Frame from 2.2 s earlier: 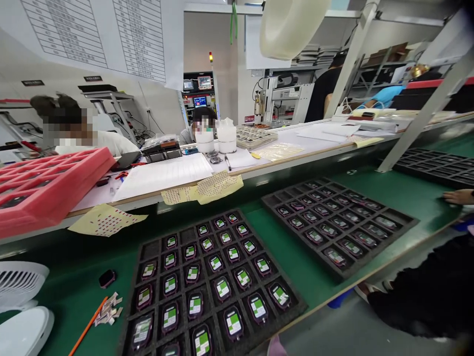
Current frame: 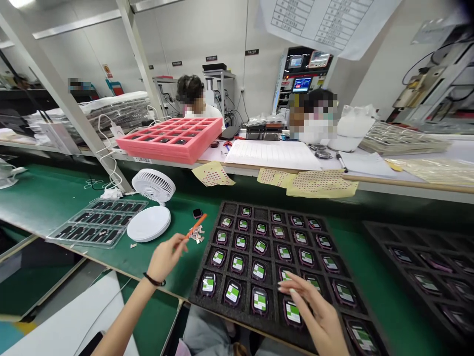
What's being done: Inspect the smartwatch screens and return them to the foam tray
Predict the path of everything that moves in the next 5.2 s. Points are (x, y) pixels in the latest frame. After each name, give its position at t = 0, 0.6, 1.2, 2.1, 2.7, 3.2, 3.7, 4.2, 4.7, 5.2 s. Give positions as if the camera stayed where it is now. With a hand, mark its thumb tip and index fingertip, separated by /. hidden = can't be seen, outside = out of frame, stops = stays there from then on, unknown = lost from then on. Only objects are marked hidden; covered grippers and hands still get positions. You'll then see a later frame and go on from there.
orange stick tool: (194, 228) (311, 251) (281, 208) (297, 229) (301, 207) (305, 207) (309, 206) (310, 207) (300, 211) (301, 210)
purple smartwatch body: (246, 211) (245, 210) (245, 210) (259, 220) (263, 198) stops
purple smartwatch body: (277, 217) (277, 217) (275, 214) (281, 225) (284, 203) (286, 203) (289, 205) (289, 206) (283, 205) (284, 206)
left hand: (188, 241)/(189, 247) (247, 220)/(251, 219) (245, 215)/(245, 207) (261, 220)/(261, 211) (262, 195)/(265, 191) (268, 194)/(267, 192) (268, 197)/(268, 193) (267, 195)/(270, 192) (273, 203)/(268, 190) (268, 196)/(268, 190)
right hand: (292, 290)/(286, 271) (292, 239)/(282, 230) (270, 207)/(271, 208) (281, 225)/(278, 216) (288, 201)/(282, 195) (290, 201)/(283, 196) (293, 200)/(285, 196) (293, 202)/(283, 197) (284, 212)/(279, 197) (286, 206)/(279, 198)

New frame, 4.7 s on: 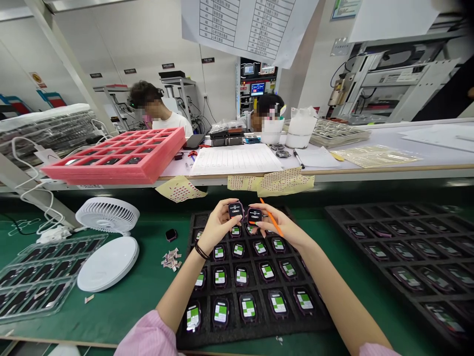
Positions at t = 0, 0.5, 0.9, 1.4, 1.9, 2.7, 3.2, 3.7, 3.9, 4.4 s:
purple smartwatch body: (236, 211) (236, 211) (237, 212) (234, 217) (237, 213) (238, 213) (237, 221) (238, 214) stops
left hand: (244, 216)/(237, 202) (238, 210)/(238, 202) (243, 217)/(239, 203) (238, 210)/(238, 209) (241, 213)/(240, 206) (242, 216)/(240, 203) (240, 212)/(242, 213) (245, 222)/(241, 207) (244, 218)/(241, 211) (236, 209)/(239, 205)
right hand: (256, 223)/(249, 207) (257, 217)/(250, 208) (254, 222)/(248, 209) (255, 214)/(250, 211) (256, 216)/(251, 209) (255, 220)/(250, 206) (258, 212)/(254, 211) (254, 224)/(251, 209) (255, 217)/(254, 211) (260, 213)/(254, 206)

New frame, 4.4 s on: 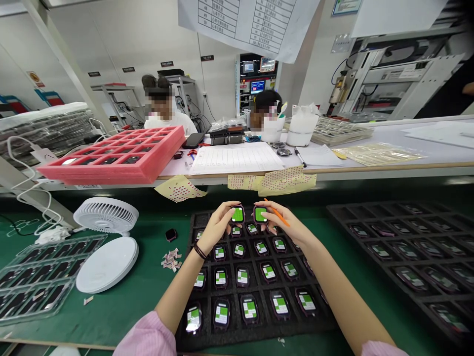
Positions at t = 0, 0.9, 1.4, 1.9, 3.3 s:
orange stick tool: (277, 214) (277, 213) (273, 217) (265, 227) (307, 227)
purple smartwatch body: (237, 214) (236, 215) (243, 217) (243, 230) (241, 225)
purple smartwatch body: (261, 214) (262, 216) (254, 224) (251, 225) (249, 223)
left hand: (236, 209)/(240, 205) (236, 207)/(239, 206) (251, 230)/(246, 209) (249, 236)/(255, 220) (251, 234)/(251, 212)
right hand: (262, 213)/(255, 205) (261, 210)/(255, 205) (255, 213)/(248, 214) (248, 229)/(243, 212) (298, 209)/(274, 219)

